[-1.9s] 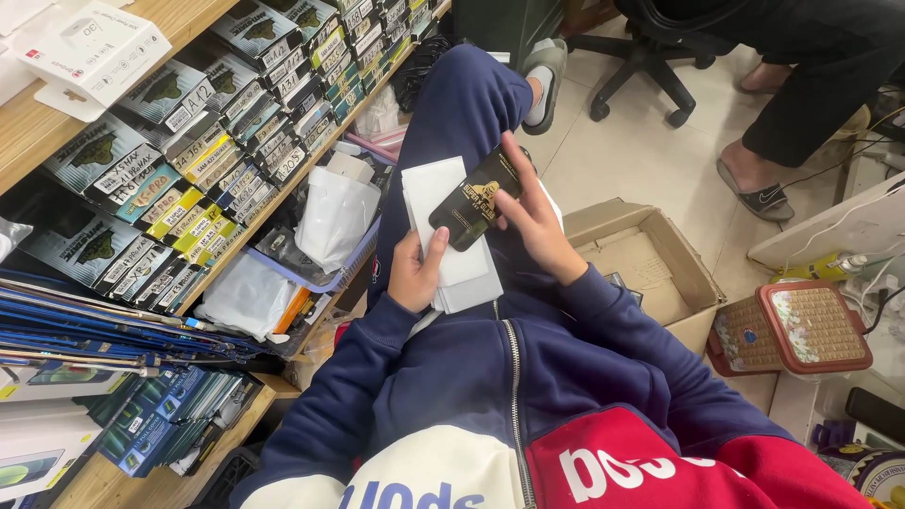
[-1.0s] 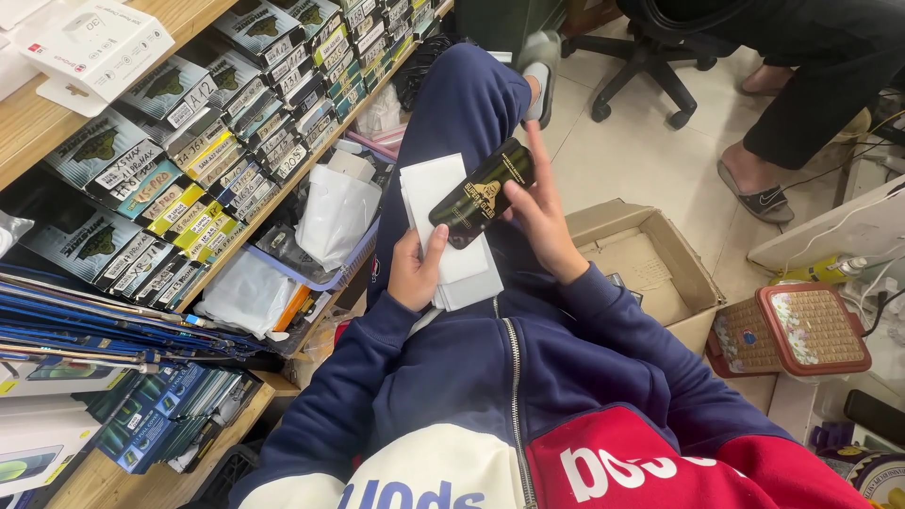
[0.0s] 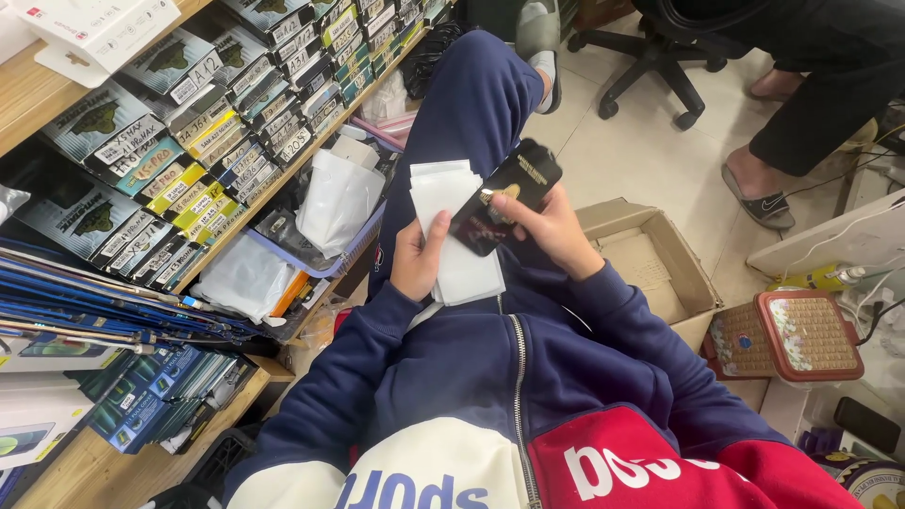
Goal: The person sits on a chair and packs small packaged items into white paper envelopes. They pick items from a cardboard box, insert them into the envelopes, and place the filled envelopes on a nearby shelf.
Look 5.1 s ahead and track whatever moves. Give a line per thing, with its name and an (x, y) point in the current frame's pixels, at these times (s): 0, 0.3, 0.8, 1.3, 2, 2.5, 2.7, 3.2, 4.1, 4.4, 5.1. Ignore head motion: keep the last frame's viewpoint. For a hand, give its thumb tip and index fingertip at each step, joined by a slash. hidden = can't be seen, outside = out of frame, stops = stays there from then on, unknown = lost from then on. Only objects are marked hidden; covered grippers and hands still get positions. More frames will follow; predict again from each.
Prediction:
stack of white envelopes: (452, 233) (456, 235) (457, 237) (457, 237) (458, 238) (454, 238) (454, 238) (461, 235) (473, 227) (471, 225) (464, 225)
black screen protector with gold print: (506, 197) (525, 140) (501, 122) (496, 134) (479, 177) (480, 190) hidden hidden hidden hidden hidden
white paper envelope: (458, 236) (461, 242) (466, 244) (467, 246) (470, 250) (476, 214) (475, 213) (559, 163) (632, 316) (629, 313) hidden
left hand: (448, 208)/(457, 233) (461, 220)/(461, 239) (472, 224)/(470, 241) (472, 225)/(471, 239) (470, 226)/(474, 237) (471, 227)/(475, 221) (469, 227)/(473, 217) (448, 218)/(478, 222) (467, 213)/(494, 216) (463, 216)/(489, 206) (458, 222)/(485, 205)
right hand: (490, 198)/(501, 200) (520, 141)/(532, 180) (502, 134)/(507, 158) (498, 143)/(500, 164) (476, 180)/(488, 104) (482, 178)/(490, 121) (485, 181)/(482, 150) (589, 132)/(595, 107) (643, 321)/(651, 324) (637, 332)/(650, 333) (606, 291)/(610, 279)

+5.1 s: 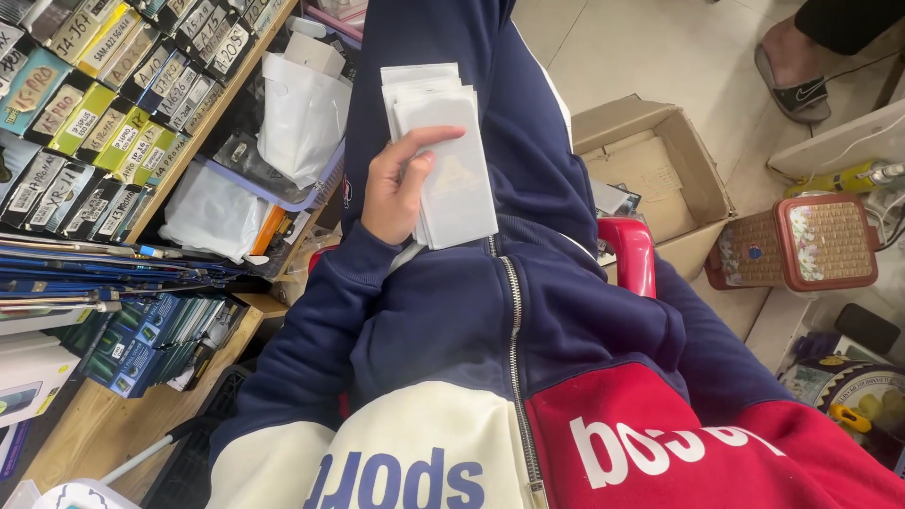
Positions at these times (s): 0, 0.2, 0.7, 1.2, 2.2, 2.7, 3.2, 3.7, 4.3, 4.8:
black screen protector with gold print: hidden hidden hidden hidden hidden hidden (500, 100) (505, 95) (525, 68) (603, 38)
white paper envelope: (448, 171) (447, 170) (446, 173) (460, 181) (480, 135) (466, 150) (472, 143) (472, 146) (474, 150) (472, 141)
left hand: (430, 153)/(464, 129) (431, 151)/(463, 130) (430, 150)/(462, 128) (450, 161)/(460, 144) (455, 167)/(437, 104) (461, 170)/(451, 144) (459, 166)/(454, 156) (457, 164)/(456, 155) (451, 160)/(455, 161) (441, 151)/(453, 148)
right hand: (610, 208)/(616, 194) (603, 218)/(611, 205) (596, 217)/(605, 206) (487, 52)/(477, 19) (509, 58)/(511, 48) (498, 69)/(491, 91) (512, 55)/(506, 67) (520, 48)/(511, 75) (550, 25)/(523, 49) (657, 10)/outside

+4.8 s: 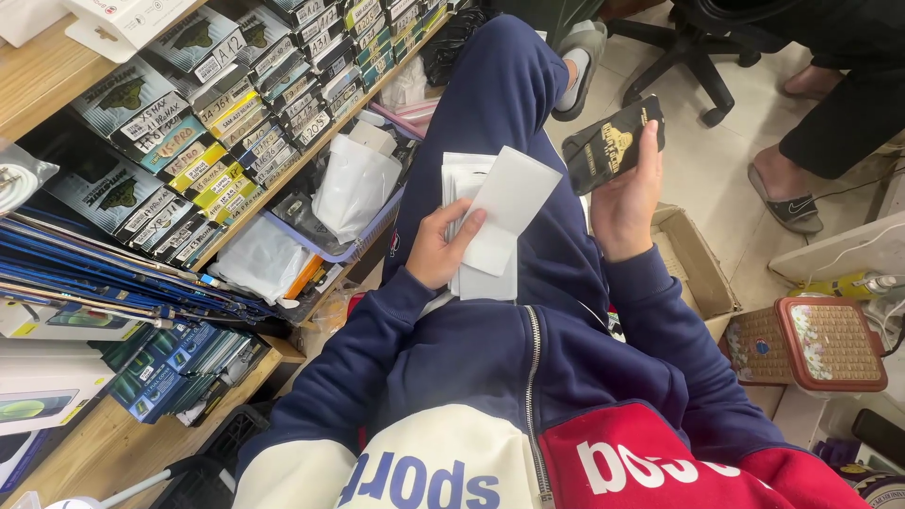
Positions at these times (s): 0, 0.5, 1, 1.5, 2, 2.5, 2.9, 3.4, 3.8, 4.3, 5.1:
black screen protector with gold print: (614, 144) (528, 180) (517, 170) (513, 164) (504, 158) (513, 166) (499, 154) (497, 151) (499, 158) (503, 158) (511, 167)
white paper envelope: (509, 208) (504, 213) (495, 206) (491, 202) (484, 197) (490, 202) (479, 196) (476, 193) (479, 196) (481, 197) (487, 202)
left hand: (485, 212)/(493, 212) (487, 218)/(495, 211) (478, 208)/(489, 203) (468, 206)/(480, 205) (458, 203)/(470, 202) (469, 206)/(479, 202) (458, 199)/(471, 201) (452, 199)/(465, 202) (459, 201)/(469, 203) (457, 206)/(467, 205) (466, 208)/(475, 204)
right hand: (654, 128)/(640, 113) (557, 153)/(550, 148) (518, 186)/(501, 146) (518, 185)/(502, 145) (491, 216)/(465, 189) (540, 167)/(542, 119) (503, 198)/(475, 171) (507, 195)/(482, 195) (541, 164)/(553, 113) (501, 196)/(478, 165) (500, 203)/(493, 151)

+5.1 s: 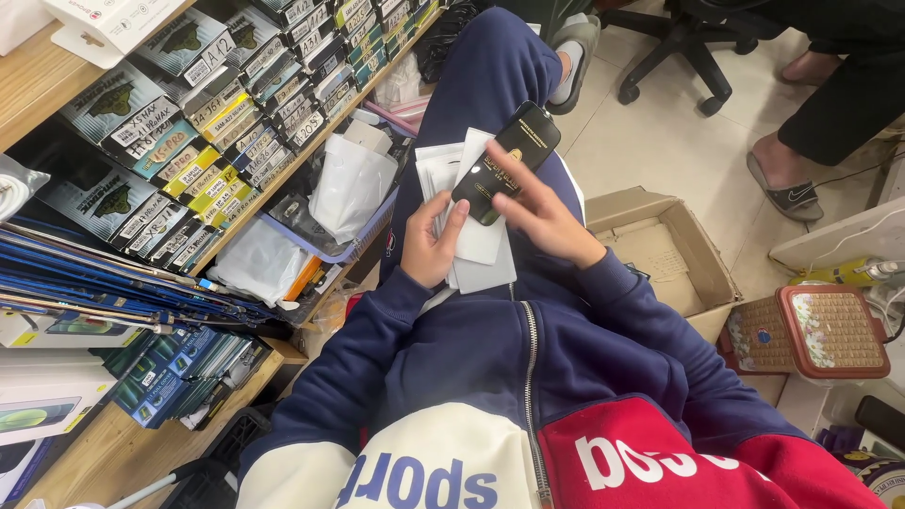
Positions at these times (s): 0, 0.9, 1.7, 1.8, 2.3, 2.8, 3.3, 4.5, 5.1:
right hand: (496, 199)/(488, 146) (527, 170)/(547, 113) (507, 185)/(496, 141) (519, 170)/(523, 118) (487, 219)/(460, 192) (532, 165)/(554, 109) (487, 209)/(466, 185) (491, 205)/(469, 190) (493, 201)/(479, 149)

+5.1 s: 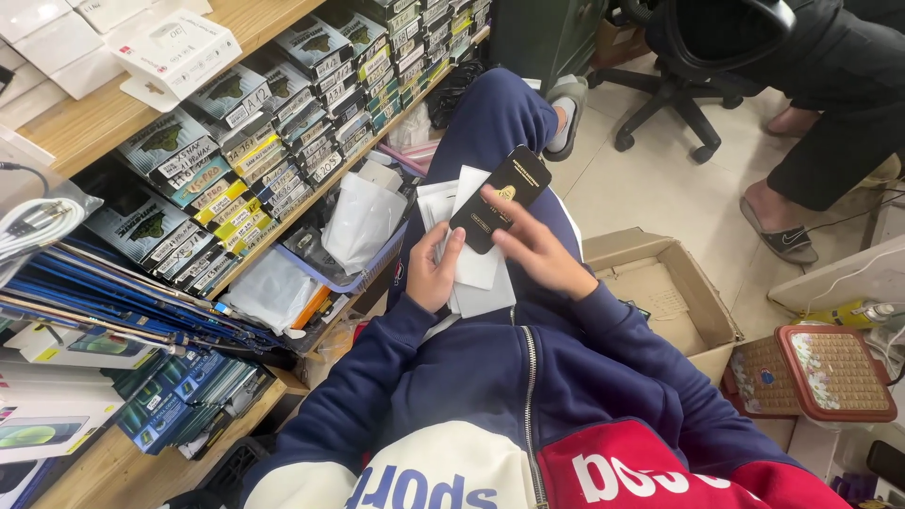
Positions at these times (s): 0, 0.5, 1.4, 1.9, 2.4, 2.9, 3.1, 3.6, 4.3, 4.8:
right hand: (496, 231)/(483, 185) (517, 215)/(509, 171) (491, 248)/(463, 223) (536, 201)/(544, 153) (485, 255)/(463, 225) (536, 204)/(550, 158) (519, 214)/(517, 170) (481, 255)/(461, 239) (500, 232)/(502, 177) (489, 244)/(472, 215)

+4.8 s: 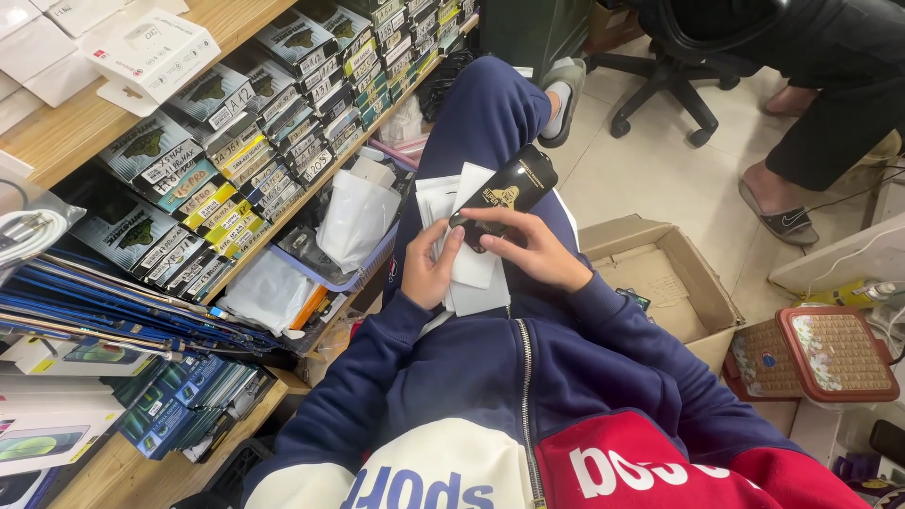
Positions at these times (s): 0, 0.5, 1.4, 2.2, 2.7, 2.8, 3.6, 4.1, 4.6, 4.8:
black screen protector with gold print: (503, 198) (498, 197) (499, 195) (504, 208) (546, 157) (546, 156) (543, 162) (531, 163) (529, 174) (529, 175)
white paper envelope: (478, 226) (474, 227) (475, 224) (477, 250) (481, 256) (481, 257) (484, 257) (487, 258) stops
left hand: (457, 231)/(467, 231) (455, 231)/(465, 230) (456, 229)/(466, 232) (458, 231)/(464, 240) (475, 238)/(472, 242) stops
right hand: (481, 238)/(463, 209) (499, 218)/(504, 160) (512, 200)/(508, 179) (502, 214)/(505, 208) (545, 176)/(550, 156) (547, 178)/(552, 154) (539, 189)/(543, 162) (539, 187)/(532, 172) stops

